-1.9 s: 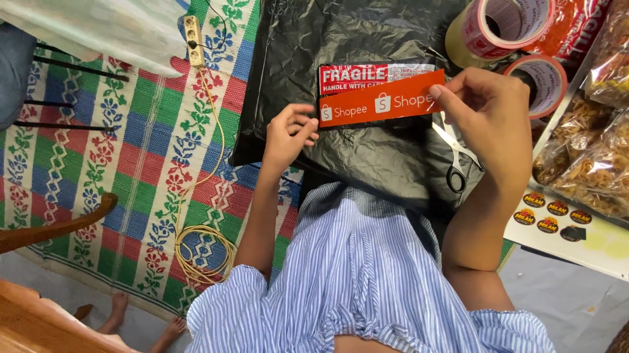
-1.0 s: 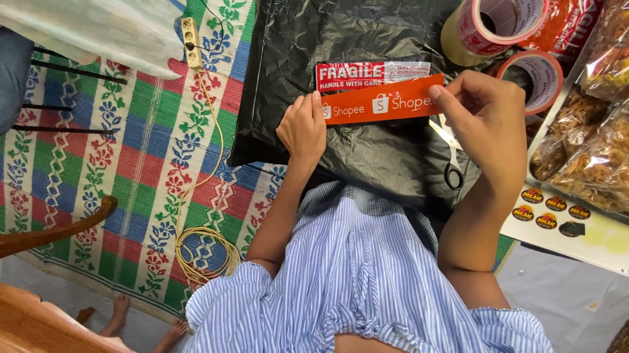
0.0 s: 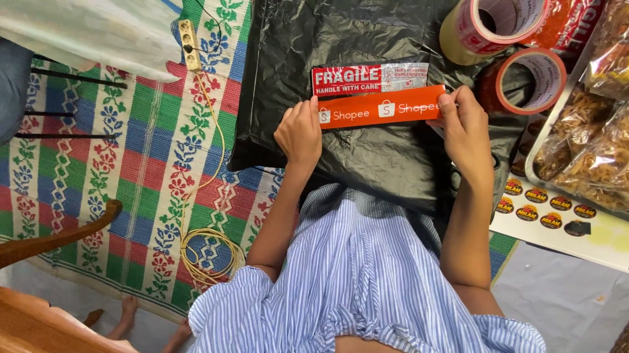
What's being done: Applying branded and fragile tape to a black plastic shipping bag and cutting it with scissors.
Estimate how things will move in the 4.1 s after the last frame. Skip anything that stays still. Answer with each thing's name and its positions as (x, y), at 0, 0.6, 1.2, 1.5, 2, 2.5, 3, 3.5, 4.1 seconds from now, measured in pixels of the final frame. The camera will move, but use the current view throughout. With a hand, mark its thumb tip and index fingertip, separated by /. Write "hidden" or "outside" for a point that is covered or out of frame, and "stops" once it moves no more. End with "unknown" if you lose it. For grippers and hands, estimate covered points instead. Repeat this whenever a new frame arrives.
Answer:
orange Shopee tape strip: (381, 108) (380, 108) (375, 109) (373, 109) (378, 112) (381, 119) (398, 119) (402, 126) (403, 130)
small black parcel with fragile tape: (371, 92) (371, 92) (371, 92) (377, 93) (385, 104) (386, 120) (402, 122) (412, 127) (415, 132)
black-handled scissors: (450, 157) (450, 157) (450, 157) (450, 157) (450, 157) (450, 157) (471, 204) (494, 207) (496, 205)
left hand: (315, 98)/(312, 125) (313, 96)/(312, 123) (315, 95)/(313, 120) (316, 96)/(314, 120) (324, 95)/(317, 115) (334, 100)/(325, 101) (343, 109)/(339, 88) (350, 113)/(347, 88) (352, 116)/(348, 92)
right hand: (446, 93)/(443, 113) (445, 92)/(444, 112) (433, 97)/(439, 111) (428, 99)/(435, 109) (433, 103)/(441, 110) (440, 112)/(451, 122) (454, 169)/(475, 166) (468, 178)/(487, 174) (473, 177)/(489, 176)

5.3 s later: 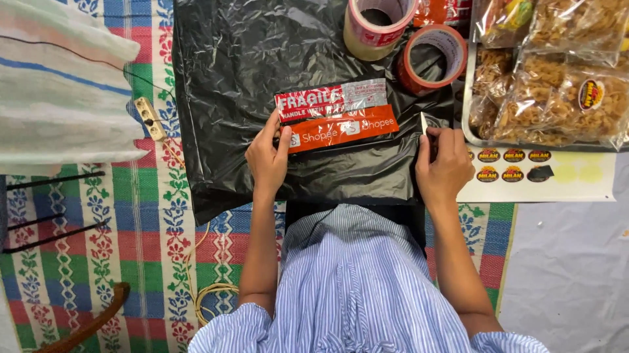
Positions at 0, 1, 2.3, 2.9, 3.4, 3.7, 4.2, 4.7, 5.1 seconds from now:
black-handled scissors: (429, 142) (424, 157) stops
left hand: (287, 129)/(278, 110) (321, 137)/(322, 118) (317, 134)/(321, 125) (320, 133)/(324, 123) (318, 133)/(317, 122) (313, 136)/(311, 123) (277, 117)/(273, 126) (281, 114)/(280, 136) (281, 115)/(280, 134)
right hand: (422, 134)/(430, 135) (405, 123)/(398, 105) (346, 129)/(336, 121) (342, 128)/(330, 120) (345, 127)/(335, 118) (344, 126)/(335, 118) (335, 128)/(327, 121) (300, 146)/(293, 131) (304, 133)/(296, 122)

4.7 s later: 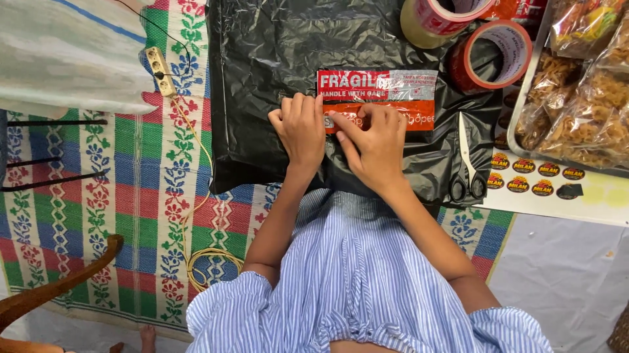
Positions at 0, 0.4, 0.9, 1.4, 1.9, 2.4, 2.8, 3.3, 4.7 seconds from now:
right hand: (339, 132)/(334, 115) (347, 119)/(338, 105) (359, 124)/(345, 111) (359, 141)/(348, 123) (355, 137)/(354, 111) (364, 127)/(356, 106) (378, 125)/(368, 105) (349, 131)/(347, 111) (361, 128)/(363, 107)

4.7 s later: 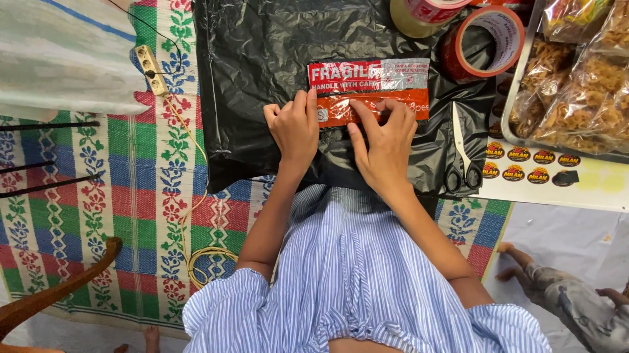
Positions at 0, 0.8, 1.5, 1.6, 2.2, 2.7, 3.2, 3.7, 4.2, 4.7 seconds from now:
left hand: (315, 91)/(310, 112) (329, 93)/(311, 112) (328, 94)/(312, 112) stops
right hand: (353, 122)/(354, 101) (323, 153)/(327, 120) (376, 135)/(371, 115) (359, 141)/(355, 117) (422, 120)/(425, 97) (427, 108)/(421, 85) (424, 108)/(415, 98) (426, 108)/(415, 106) (423, 108)/(396, 102) (411, 108)/(388, 101)

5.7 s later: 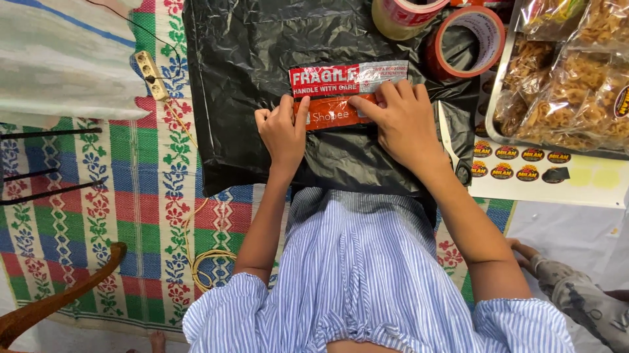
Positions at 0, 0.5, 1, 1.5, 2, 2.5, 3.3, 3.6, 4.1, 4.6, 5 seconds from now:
orange Shopee tape strip: (351, 110) (352, 110) (349, 111) (351, 110) (371, 119) (405, 125) (429, 145) (430, 150) (420, 134) (454, 123) hidden
small black parcel with fragile tape: (350, 95) (350, 94) (349, 95) (349, 95) (370, 95) (408, 98) (444, 118) (445, 124) (432, 105) (461, 93) (444, 83)
left hand: (306, 99)/(298, 117) (296, 98)/(298, 115) (293, 98)/(296, 117) (293, 97)/(296, 108) (292, 94)/(308, 81) (320, 91)/(348, 82) (353, 97)/(392, 100) (369, 113)/(393, 112) (352, 100)/(382, 95) (369, 87)/(399, 77) (370, 77)/(372, 32)
right hand: (379, 105)/(354, 100) (342, 112)/(323, 105) (399, 111)/(387, 95) (414, 96)/(406, 110) (459, 103)/(444, 106) (520, 127)/(481, 120) (538, 135)/(491, 139) (538, 135)/(492, 142) (516, 110)/(485, 125) (485, 133)/(495, 100) (448, 140)/(473, 118)

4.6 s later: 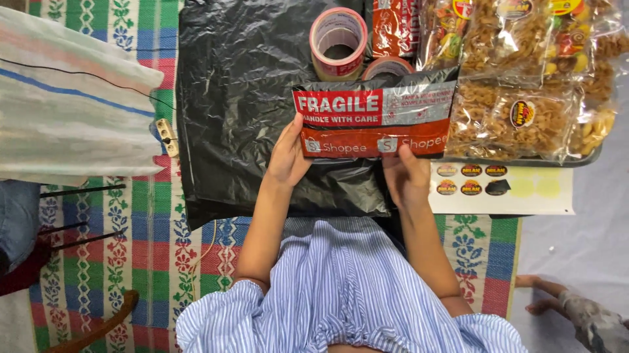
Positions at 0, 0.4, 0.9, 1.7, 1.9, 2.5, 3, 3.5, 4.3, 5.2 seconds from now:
small black parcel with fragile tape: (374, 116) (368, 111) (300, 125) (330, 122) (328, 122) (319, 123) (310, 130) stops
left hand: (298, 117)/(322, 108) (289, 108)/(296, 78) (235, 148)/(278, 98) (276, 125)/(287, 118) (283, 129)/(284, 118) (273, 128)/(282, 121) (271, 139)/(255, 118) (331, 138)/(316, 107) (320, 148)/(304, 113) (288, 150)/(293, 141)
right hand: (402, 147)/(409, 119) (380, 157)/(399, 137) (285, 195)/(278, 163) (375, 122)/(372, 111) (374, 121)/(371, 111) (366, 117)/(360, 108) (354, 131)/(361, 110) (304, 150)/(325, 107) (286, 161)/(299, 111) (331, 140)/(323, 138)

